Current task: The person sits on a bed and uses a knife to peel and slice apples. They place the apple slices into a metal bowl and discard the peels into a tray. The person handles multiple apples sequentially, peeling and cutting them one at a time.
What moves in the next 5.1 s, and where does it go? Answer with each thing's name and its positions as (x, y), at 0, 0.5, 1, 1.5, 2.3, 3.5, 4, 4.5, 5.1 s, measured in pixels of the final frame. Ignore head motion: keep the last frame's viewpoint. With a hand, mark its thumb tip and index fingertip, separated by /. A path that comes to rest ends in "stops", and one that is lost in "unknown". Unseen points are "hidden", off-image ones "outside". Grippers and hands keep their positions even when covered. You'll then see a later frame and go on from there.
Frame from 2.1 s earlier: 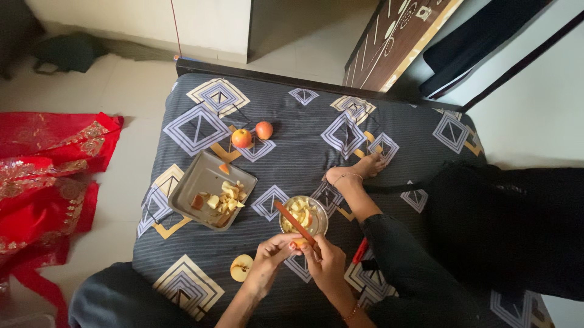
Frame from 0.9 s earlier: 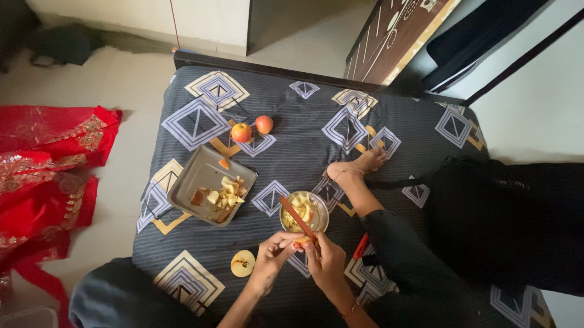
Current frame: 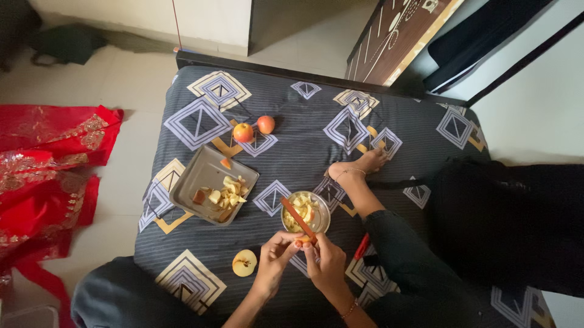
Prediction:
orange knife: (301, 221) (302, 222) (301, 222) (301, 219) (294, 224) (291, 224) (288, 228) (286, 229) (284, 232)

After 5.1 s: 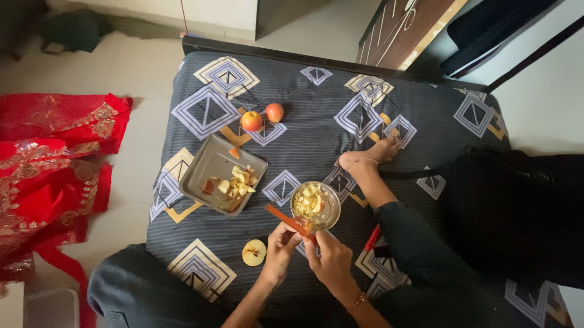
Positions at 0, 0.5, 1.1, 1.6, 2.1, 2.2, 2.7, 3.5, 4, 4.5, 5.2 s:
orange knife: (291, 223) (256, 174) (235, 159) (238, 167) (237, 164) (225, 176) (222, 185) (226, 185) (228, 186) (229, 187) (229, 192)
small apple wedge: (300, 234) (249, 194) (207, 188) (209, 188) (218, 191) (221, 196) (232, 199) (236, 198) stops
left hand: (302, 233)/(303, 232) (242, 198)/(244, 194) (201, 191)/(204, 184) (203, 192)/(207, 185) (211, 195)/(211, 187) (213, 197)/(215, 188) (225, 198)/(237, 184) (229, 199)/(240, 186) (232, 199)/(240, 185) stops
right hand: (306, 237)/(315, 241) (270, 178)/(276, 198) (252, 158)/(265, 176) (248, 158)/(266, 174) (250, 184)/(253, 181) (230, 205)/(240, 185) (228, 209)/(248, 187) (232, 208)/(252, 190) (234, 208)/(254, 193) (236, 208)/(256, 197) (239, 205)/(259, 205)

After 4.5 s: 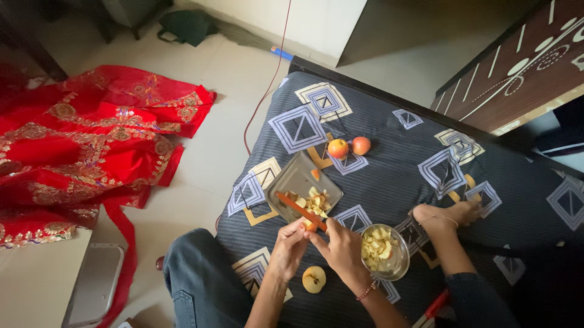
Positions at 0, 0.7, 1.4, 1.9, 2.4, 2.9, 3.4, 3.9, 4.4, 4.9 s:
orange knife: (304, 212) (301, 216) (296, 215) (294, 204) (294, 204) (294, 206) stops
left hand: (306, 224)/(316, 217) (306, 224)/(316, 215) (296, 220)/(304, 209) (298, 221)/(304, 208) (300, 221)/(306, 209) stops
right hand: (307, 235)/(325, 228) (308, 232)/(326, 237) (309, 229)/(320, 231) (304, 224)/(309, 217) (301, 226)/(307, 216) (303, 226)/(308, 220) (302, 227)/(308, 227) (302, 228)/(310, 227) (304, 228)/(308, 228) (303, 228)/(302, 223)

